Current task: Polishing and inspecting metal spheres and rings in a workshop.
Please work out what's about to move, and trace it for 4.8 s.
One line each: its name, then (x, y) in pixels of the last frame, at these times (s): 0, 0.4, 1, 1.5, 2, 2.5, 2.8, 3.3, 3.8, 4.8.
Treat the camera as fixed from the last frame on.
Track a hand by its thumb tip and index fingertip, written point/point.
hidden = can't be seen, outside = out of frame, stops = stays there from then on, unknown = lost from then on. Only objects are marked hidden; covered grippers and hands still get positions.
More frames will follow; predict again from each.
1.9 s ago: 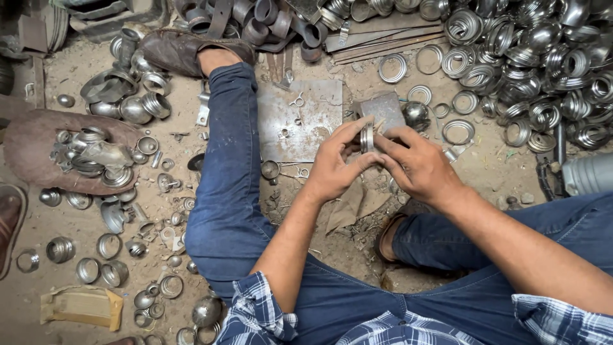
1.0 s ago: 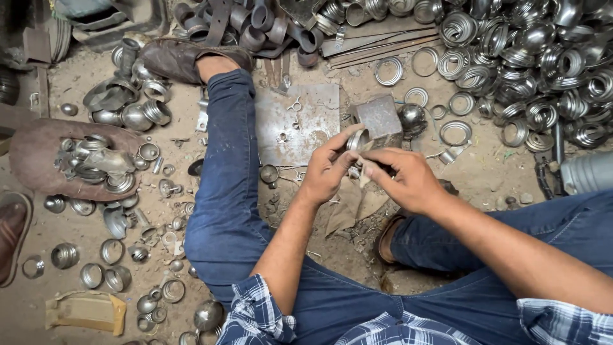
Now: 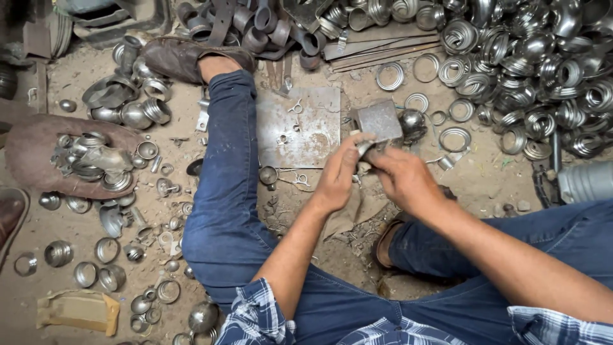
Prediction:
small beige sandpaper scrap: (375, 150) (371, 156) (359, 170) (361, 159) (360, 186) (361, 180) (374, 150) (359, 178) (361, 187) (378, 158)
left hand: (354, 146)/(371, 136) (342, 141)/(361, 127) (348, 147)/(366, 131) (343, 143)/(362, 132) (345, 143)/(363, 133) (351, 148)/(368, 141) (350, 145)/(366, 141) (350, 148)/(362, 141) (354, 144)/(367, 148) (373, 165)/(367, 129)
right hand: (379, 169)/(368, 155) (377, 164)/(367, 153) (377, 173)/(366, 156) (374, 171)/(360, 155) (364, 183)/(353, 165) (368, 179)/(356, 164) (380, 170)/(363, 157) (366, 180)/(359, 172) (360, 182)/(354, 185) (380, 159)/(375, 147)

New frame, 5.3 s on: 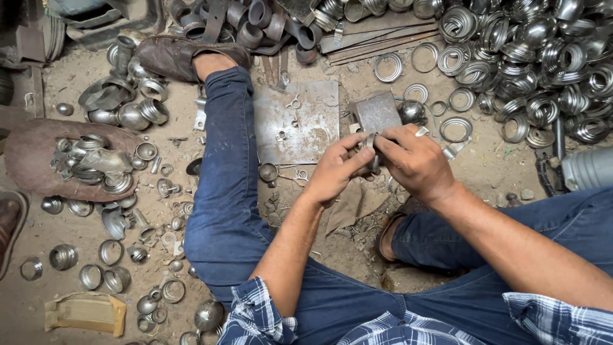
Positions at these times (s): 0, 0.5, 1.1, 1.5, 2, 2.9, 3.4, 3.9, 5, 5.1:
threaded steel ring: (372, 152) (367, 147) (367, 142) (361, 140) (367, 149) (364, 151) (365, 153) (356, 144) (388, 127) (372, 150)
small beige sandpaper scrap: (377, 161) (378, 170) (382, 169) (389, 126) (380, 134) (377, 154) (378, 142) (402, 122) (404, 143) (394, 170)
left hand: (367, 150)/(376, 139) (372, 170)/(373, 131) (372, 163)/(372, 123) (353, 147)/(359, 116) (374, 170)/(370, 128) (375, 181)/(370, 132) (373, 173)/(374, 133) (362, 168)/(354, 118) (328, 132)/(324, 144) (320, 131)/(322, 134)
right hand: (383, 154)/(376, 140) (374, 164)/(372, 168) (380, 161)/(378, 163) (399, 129)/(393, 115) (378, 153)/(373, 144) (373, 165)/(373, 160) (377, 160)/(377, 154) (408, 125)/(407, 124) (398, 125)/(394, 130) (378, 148)/(377, 154)

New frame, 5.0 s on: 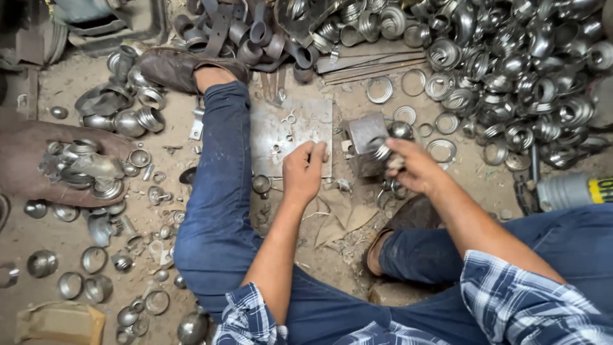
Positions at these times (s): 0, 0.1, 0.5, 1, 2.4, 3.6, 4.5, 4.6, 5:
threaded steel ring: (379, 149) (364, 169) hidden hidden hidden hidden hidden hidden hidden
small beige sandpaper scrap: (394, 165) (384, 190) hidden hidden (403, 166) stops
small round steel cap: hidden hidden hidden hidden (217, 284) hidden (226, 284) (246, 269) (248, 258)
left hand: (324, 150)/(319, 162) (317, 150)/(318, 152) (319, 155)/(315, 168) (150, 246)/(144, 242) (204, 244)/(186, 233) (237, 271)/(217, 263) (235, 278)/(226, 273) (254, 267)/(248, 262) (253, 254)/(248, 253)
right hand: (388, 148)/(385, 152) (370, 168)/(368, 174) (468, 88)/(469, 82) (413, 150)/(410, 128) (409, 170)/(405, 154) stops

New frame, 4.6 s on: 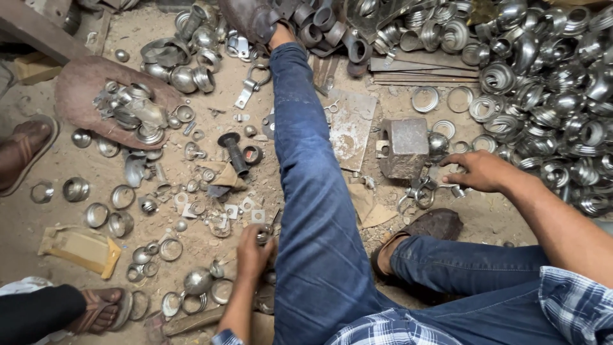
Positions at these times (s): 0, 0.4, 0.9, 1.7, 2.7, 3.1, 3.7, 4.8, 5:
large steel sphere: (197, 282) (197, 282) (197, 282) hidden (233, 254) (342, 194) stops
shallow steel ring: (223, 291) (223, 291) (223, 291) (223, 291) (246, 249) hidden hidden hidden hidden
left hand: (270, 236)/(266, 230) (271, 224)/(266, 222) (257, 228)/(249, 226) (212, 259)/(177, 257) (252, 260)/(233, 243) (272, 243)/(265, 233) (262, 290)/(254, 278) (296, 269)/(295, 252) (296, 263)/(296, 247)

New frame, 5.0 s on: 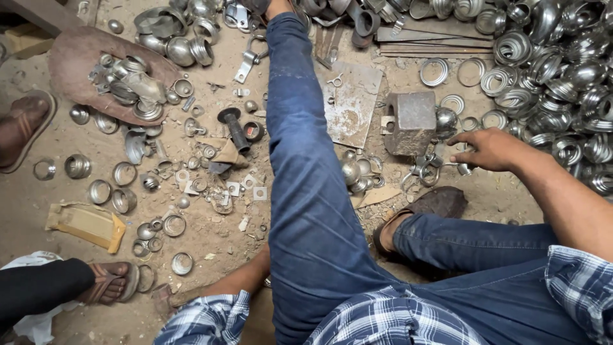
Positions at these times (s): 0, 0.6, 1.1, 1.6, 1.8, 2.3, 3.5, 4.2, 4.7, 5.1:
small beige sandpaper scrap: (445, 152) (451, 152) (450, 154) (449, 154) (451, 152) (451, 153) hidden (434, 133) (471, 102) (422, 131)
narrow steel band ring: hidden hidden hidden hidden hidden hidden hidden hidden (414, 122) (408, 139)
left hand: (304, 242)/(304, 226) (279, 229)/(281, 216) (254, 229)/(259, 217) (233, 225)/(241, 213) (230, 207)/(238, 197) (215, 174)/(228, 163) (409, 137)/(426, 130) (437, 151)/(448, 129) (415, 136)/(412, 131) (412, 145)/(412, 141)
right hand: (454, 159)/(451, 142) (457, 159)/(455, 142) (458, 162)/(456, 143) (457, 162)/(454, 144) (457, 163)/(455, 146) (455, 162)/(454, 143) (415, 140)/(405, 121) (449, 127)/(433, 115) (496, 101)/(486, 101) (421, 131)/(419, 123)

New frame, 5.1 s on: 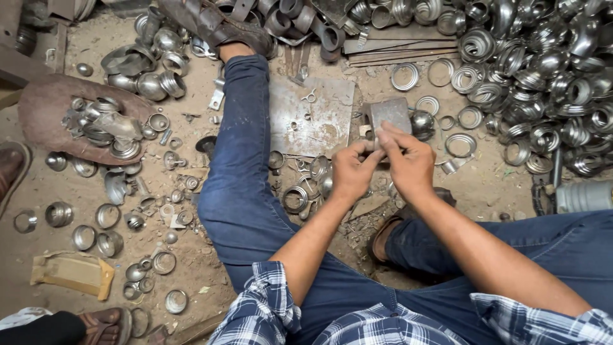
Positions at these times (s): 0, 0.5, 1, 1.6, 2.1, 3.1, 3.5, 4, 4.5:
small beige sandpaper scrap: (386, 137) (381, 135) (385, 135) (395, 131) (380, 140) (391, 146) (405, 118) (384, 145) (396, 154)
narrow steel band ring: (374, 146) (374, 143) (373, 146) (389, 140) (374, 147) (386, 148) (378, 138) (376, 146) (386, 156)
left hand: (379, 152)/(380, 147) (377, 152)/(377, 148) (383, 148)/(382, 136) (391, 151)/(392, 138) (376, 149)/(376, 143) (397, 167)/(389, 126) (384, 150)/(372, 119) (368, 135)/(389, 141) (392, 172)/(391, 138)
right hand: (385, 137)/(382, 130) (386, 141)/(383, 125) (386, 142)/(383, 123) (411, 122)/(392, 116) (387, 150)/(377, 125) (401, 137)/(383, 136) (423, 120)/(407, 106) (392, 155)/(384, 144) (393, 160)/(385, 151)

